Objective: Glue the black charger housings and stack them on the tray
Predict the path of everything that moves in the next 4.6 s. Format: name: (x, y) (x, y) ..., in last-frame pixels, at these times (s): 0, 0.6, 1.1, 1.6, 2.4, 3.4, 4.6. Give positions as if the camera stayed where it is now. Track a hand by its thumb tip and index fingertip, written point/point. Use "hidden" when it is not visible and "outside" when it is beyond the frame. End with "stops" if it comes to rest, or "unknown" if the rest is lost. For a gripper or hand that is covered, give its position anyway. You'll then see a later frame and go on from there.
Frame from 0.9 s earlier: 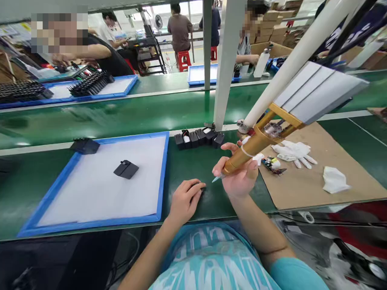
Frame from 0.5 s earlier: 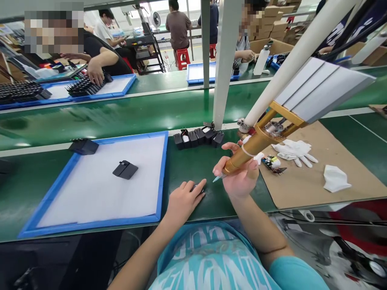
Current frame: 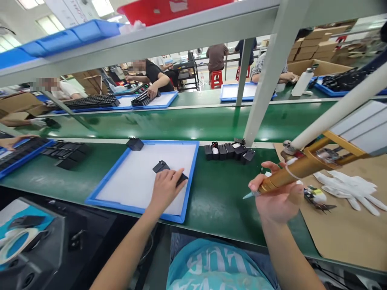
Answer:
gold glue dispenser with blue tip: (299, 169) (297, 170) (287, 177) (291, 173) (297, 166) (298, 166) (280, 168)
black charger housing: (180, 179) (165, 170) (165, 180) (157, 154) (146, 145) stops
black charger housing: (161, 168) (157, 169) (151, 181) (151, 152) (140, 144) stops
left hand: (186, 181)/(185, 170) (158, 164)/(162, 161) (143, 169)/(158, 164) (155, 151)/(154, 147) (166, 142)/(159, 131) (220, 202)/(220, 188) (223, 208)/(220, 195)

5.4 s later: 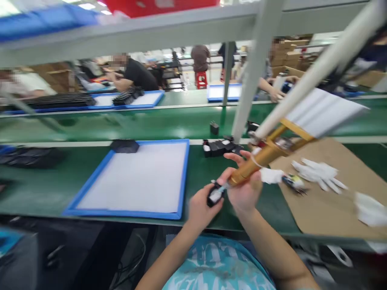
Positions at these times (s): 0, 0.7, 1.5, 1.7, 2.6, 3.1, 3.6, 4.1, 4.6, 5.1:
gold glue dispenser with blue tip: (261, 159) (254, 170) (278, 154) (276, 155) (278, 154) (279, 154) (279, 156) (278, 156) (275, 156) (278, 154)
black charger housing: (215, 194) (218, 193) (215, 191) (216, 191) (207, 192) (162, 151) (152, 148) (143, 145) stops
black charger housing: (214, 128) (214, 128) (214, 128) (214, 128) (214, 128) (214, 128) (214, 128) (179, 116) (193, 136) (212, 161)
black charger housing: hidden hidden (243, 124) (243, 124) (243, 124) (243, 124) (243, 124) (243, 124) (188, 120) (217, 163)
left hand: (222, 200)/(219, 186) (226, 201)/(220, 183) (221, 190)/(222, 183) (220, 190)/(220, 183) (203, 177)/(211, 172) (165, 150)/(161, 144) (155, 133)/(147, 124) (179, 132)/(175, 128) (188, 129)/(182, 121) (212, 176)/(215, 157)
right hand: (261, 172)/(245, 154) (263, 163)/(258, 157) (281, 166)/(265, 156) (281, 167)/(264, 156) (277, 165)/(268, 154) (277, 165)/(267, 153) (276, 164)/(264, 153) (275, 163)/(264, 153) stops

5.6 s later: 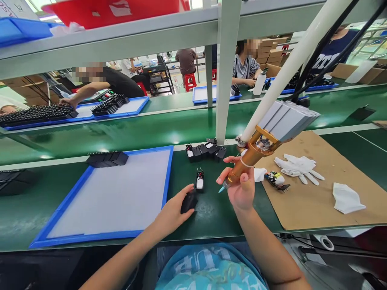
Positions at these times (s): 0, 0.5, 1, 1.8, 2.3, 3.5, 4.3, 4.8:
gold glue dispenser with blue tip: (248, 159) (246, 161) (232, 168) (231, 170) (224, 173) (242, 161) stops
black charger housing: (189, 202) (191, 210) (192, 212) (190, 209) (194, 210) (194, 203) (198, 203) (145, 183)
left hand: (193, 207)/(193, 183) (189, 206)/(184, 188) (197, 215)/(194, 201) (197, 212)/(193, 201) (204, 211)/(200, 199) (200, 203)/(204, 196) (201, 208)/(203, 196) (149, 180)/(143, 169)
right hand: (242, 172)/(237, 162) (241, 174)/(235, 162) (230, 179)/(214, 167) (230, 184)/(214, 168) (221, 186)/(206, 178) (244, 175)/(229, 160) (242, 175)/(232, 161) (239, 172)/(236, 157)

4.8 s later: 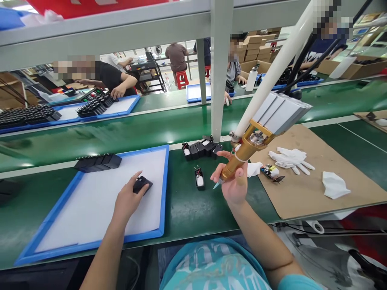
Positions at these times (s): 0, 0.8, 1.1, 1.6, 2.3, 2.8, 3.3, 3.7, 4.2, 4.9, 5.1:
gold glue dispenser with blue tip: (242, 155) (242, 155) (241, 155) (236, 161) (228, 161) (229, 161) (242, 153) (242, 155) (241, 156) (245, 155) (245, 155)
black charger housing: (199, 178) (199, 198) (197, 198) (198, 201) (200, 201) (201, 200) (199, 191) (198, 194) (200, 198) (166, 192) (150, 190)
left hand: (146, 182)/(139, 171) (201, 207)/(204, 186) (202, 202)/(198, 193) (204, 204)/(197, 195) (206, 203)/(199, 192) (207, 202)/(200, 191) (206, 193)/(202, 180) (199, 194)/(203, 189) (205, 195)/(207, 188) (173, 191)/(170, 183) (158, 191)/(156, 184)
right hand: (239, 168)/(234, 154) (239, 169)/(234, 156) (237, 168)/(232, 156) (232, 174)/(221, 163) (223, 178)/(211, 161) (229, 179)/(213, 162) (245, 166)/(232, 156) (248, 167)/(234, 157) (246, 167)/(234, 156) stops

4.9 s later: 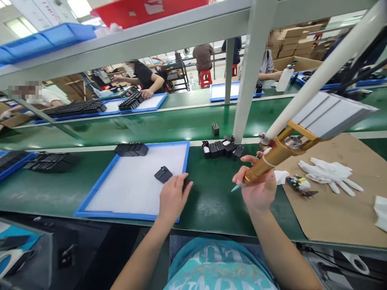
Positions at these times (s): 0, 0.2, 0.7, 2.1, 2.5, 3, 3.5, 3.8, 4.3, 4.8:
gold glue dispenser with blue tip: (271, 159) (271, 159) (272, 159) (275, 153) (273, 155) (281, 134) (280, 109) stops
black charger housing: (163, 175) (163, 175) (166, 175) (155, 157) (152, 154) (150, 152) (147, 149) stops
black charger housing: (184, 184) (170, 179) (171, 180) (158, 160) (152, 147) (157, 147) (162, 150) (162, 151) (166, 151) (177, 155)
black charger housing: (215, 129) (215, 129) (215, 129) (215, 129) (215, 129) (215, 129) (215, 129) (131, 133) (184, 156) (204, 147)
left hand: (191, 184)/(188, 176) (177, 181)/(176, 175) (174, 182)/(172, 168) (162, 159)/(158, 149) (155, 149)/(149, 141) (159, 149)/(160, 142) (164, 153)/(162, 143) (163, 153)/(163, 145) (166, 150)/(165, 145) (178, 156)/(177, 149)
right hand: (271, 171)/(259, 156) (269, 171)/(257, 156) (269, 170)/(259, 155) (260, 164)/(265, 153) (259, 161)/(260, 154) (254, 154)/(282, 145) (153, 134)/(152, 125) (150, 136)/(152, 132) (190, 158)/(187, 151) (198, 169)/(197, 159)

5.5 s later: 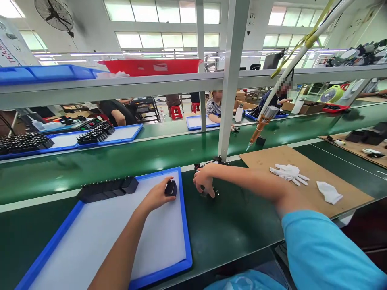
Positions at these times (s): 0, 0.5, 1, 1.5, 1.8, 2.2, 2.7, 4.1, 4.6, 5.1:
black charger housing: (171, 188) (196, 203) (226, 232) (228, 234) (234, 233) (241, 216) (239, 216) (225, 224) (140, 184) (135, 182)
black charger housing: (200, 179) (198, 186) stops
black charger housing: (261, 142) (261, 142) (261, 142) (261, 142) (261, 142) (261, 142) (261, 142) (261, 142) (261, 142) (194, 149)
left hand: (173, 196)/(174, 179) (198, 213)/(196, 192) (233, 241)/(223, 219) (232, 243)/(225, 224) (234, 241)/(230, 226) (232, 241)/(223, 219) (227, 236)/(219, 216) (227, 230)/(217, 208) (147, 191)/(144, 178) (135, 187)/(134, 175)

